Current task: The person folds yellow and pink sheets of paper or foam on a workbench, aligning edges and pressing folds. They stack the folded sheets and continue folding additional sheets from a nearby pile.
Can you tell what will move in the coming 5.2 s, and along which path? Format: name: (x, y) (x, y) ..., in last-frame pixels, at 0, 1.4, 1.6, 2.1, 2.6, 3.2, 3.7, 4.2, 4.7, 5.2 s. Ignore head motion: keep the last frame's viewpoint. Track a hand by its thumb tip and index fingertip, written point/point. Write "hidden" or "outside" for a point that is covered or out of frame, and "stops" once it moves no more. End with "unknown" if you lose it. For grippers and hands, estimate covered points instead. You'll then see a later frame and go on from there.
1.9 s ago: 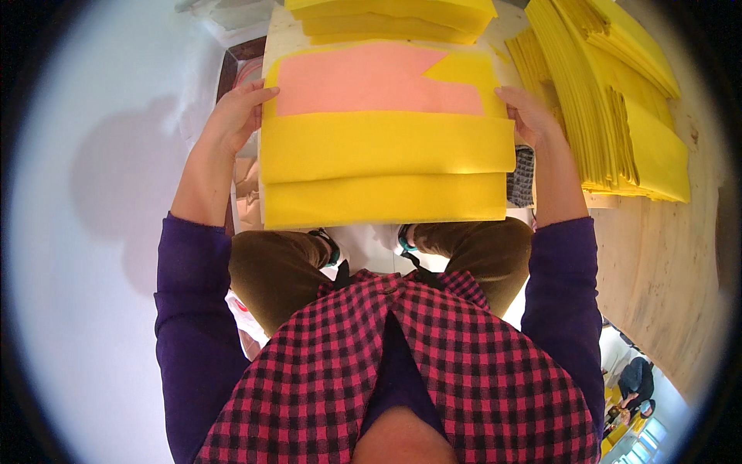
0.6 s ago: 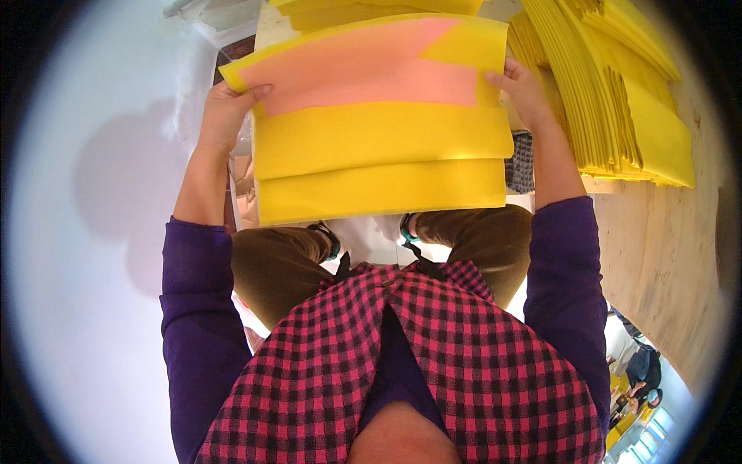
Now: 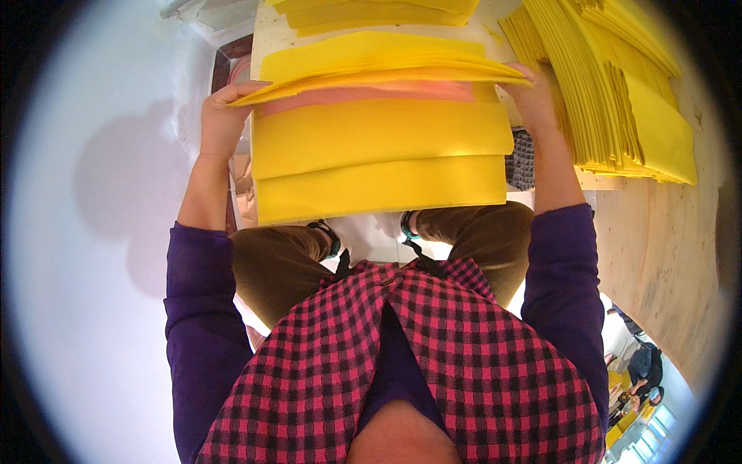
left hand: (257, 97)/(263, 87) (348, 120)/(344, 88) (347, 124)/(345, 92) (348, 125)/(344, 93) (350, 124)/(346, 93) (397, 103)/(370, 68) (341, 103)/(305, 75) (334, 103)/(294, 78) (397, 100)/(365, 61) (302, 106)/(267, 87)
right hand: (492, 77)/(489, 68) (489, 92)/(485, 91) (502, 90)/(495, 85) (388, 95)/(399, 59) (420, 105)/(456, 74) unknown

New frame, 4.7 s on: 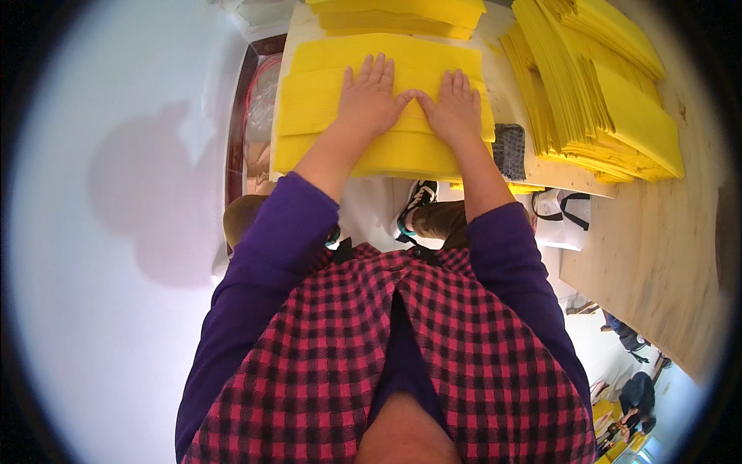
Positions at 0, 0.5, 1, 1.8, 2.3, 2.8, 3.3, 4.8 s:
bundle of yellow sheets with a pink sheet: (388, 102) (382, 101) (382, 99) (388, 99) (404, 81) (609, 69) (656, 93) (635, 114)
left hand: (402, 92)/(378, 58) (321, 92)/(292, 74) (259, 113)/(243, 98) (310, 83)/(311, 71) (269, 74)/(273, 64) outside (621, 73)/(629, 72) (604, 126)/(621, 124)
right hand: (419, 92)/(451, 71) (419, 92)/(451, 71) (446, 79)/(448, 67) (449, 72)/(451, 64) (488, 70)/(481, 56) (683, 108)/(673, 96) (692, 146)/(694, 136) (667, 164)/(667, 151)

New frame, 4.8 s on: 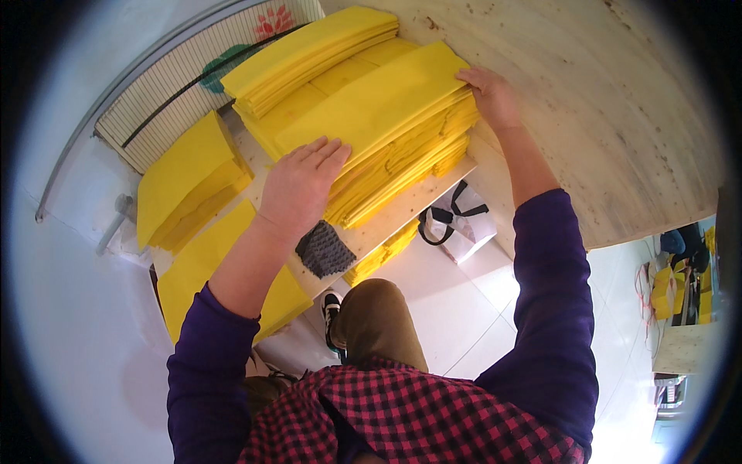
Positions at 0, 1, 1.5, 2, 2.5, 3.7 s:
left hand: (329, 173)/(343, 148) (326, 179)/(322, 137) (246, 148)/(259, 132) (252, 141)/(269, 120) unknown
right hand: (472, 84)/(459, 74) (493, 101)/(489, 82) (471, 150)/(472, 133) (366, 174)/(361, 159) (349, 169)/(342, 159) (380, 183)/(381, 159)

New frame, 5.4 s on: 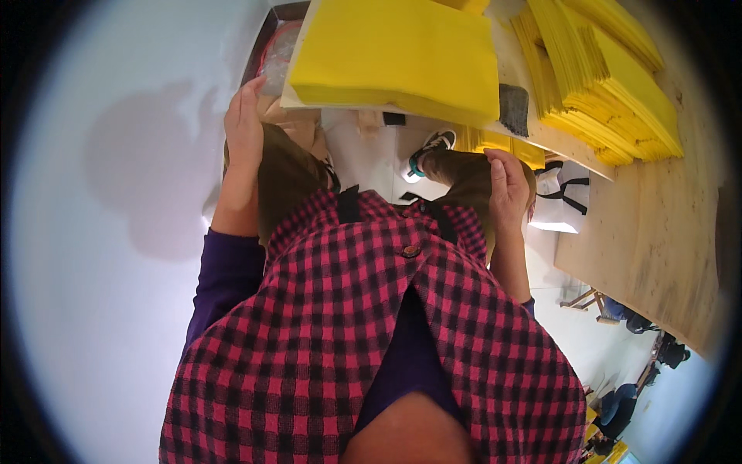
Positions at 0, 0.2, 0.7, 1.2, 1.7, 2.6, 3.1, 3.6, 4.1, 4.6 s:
left hand: (247, 85)/(263, 78) (243, 84)/(261, 76) (248, 78)/(265, 72) (325, 52)/(327, 51) (333, 33)/(334, 31) (320, 37)/(322, 33) (315, 46)/(317, 42) (309, 52)/(311, 48) (310, 50)/(311, 48) (309, 44)/(311, 39)
right hand: (496, 160)/(490, 154) (494, 160)/(487, 153) (492, 161)/(484, 154) (492, 84)/(489, 81) (481, 57)/(482, 54) (482, 64)/(482, 58) (482, 72)/(483, 64) (485, 74)/(487, 70) (477, 68)/(479, 65) (479, 63)/(481, 58)

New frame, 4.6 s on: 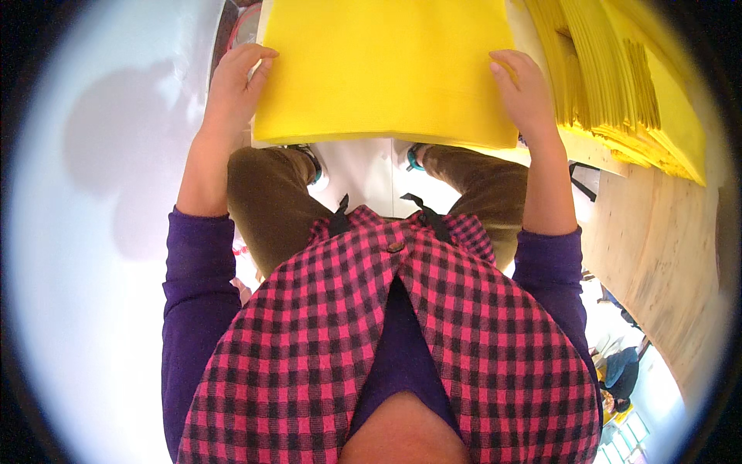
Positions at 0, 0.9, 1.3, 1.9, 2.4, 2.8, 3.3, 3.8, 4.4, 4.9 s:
plain yellow sheets: (387, 58) (387, 58) (387, 58) (387, 58) (387, 58) (387, 58) (398, 37) (403, 42) (397, 41) (395, 39)
left hand: (268, 64)/(271, 55) (283, 98)/(285, 72) (317, 81)/(327, 50) (432, 95)/(442, 72) unknown
right hand: (495, 68)/(496, 58) (523, 131)/(529, 119) (510, 134)/(515, 119) (497, 128)/(501, 110) (498, 136)/(502, 113) (500, 133)/(503, 111) (505, 122)/(508, 100) (496, 120)/(517, 87) (504, 71)/(510, 58) (510, 136)/(520, 118)

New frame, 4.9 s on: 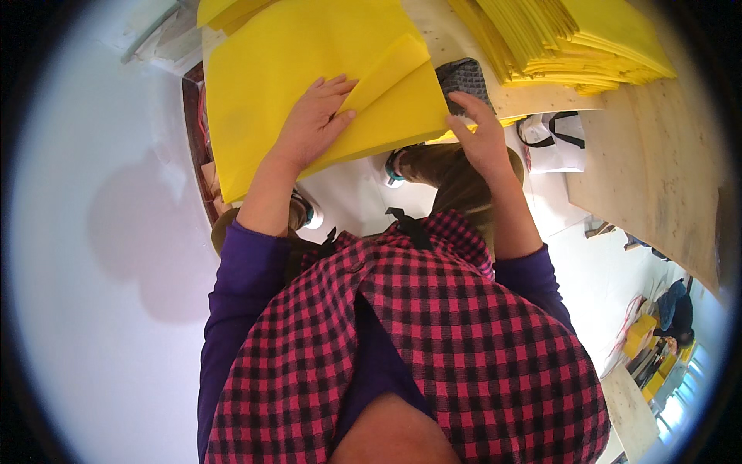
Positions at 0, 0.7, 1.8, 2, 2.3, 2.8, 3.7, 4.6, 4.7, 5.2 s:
left hand: (351, 112)/(357, 89) (352, 114)/(353, 88) (354, 127)/(362, 96) (351, 125)/(361, 96) (353, 124)/(361, 96) (352, 124)/(361, 97) (364, 134)/(361, 95) (348, 115)/(356, 87) stops
right hand: (449, 117)/(453, 95) (440, 121)/(446, 98) (436, 83)/(433, 79) (448, 112)/(447, 94) (444, 119)/(447, 94) (441, 116)/(443, 96) (426, 66)/(421, 70) (476, 103)/(481, 91) (469, 100)/(477, 89) (470, 95)/(472, 88)

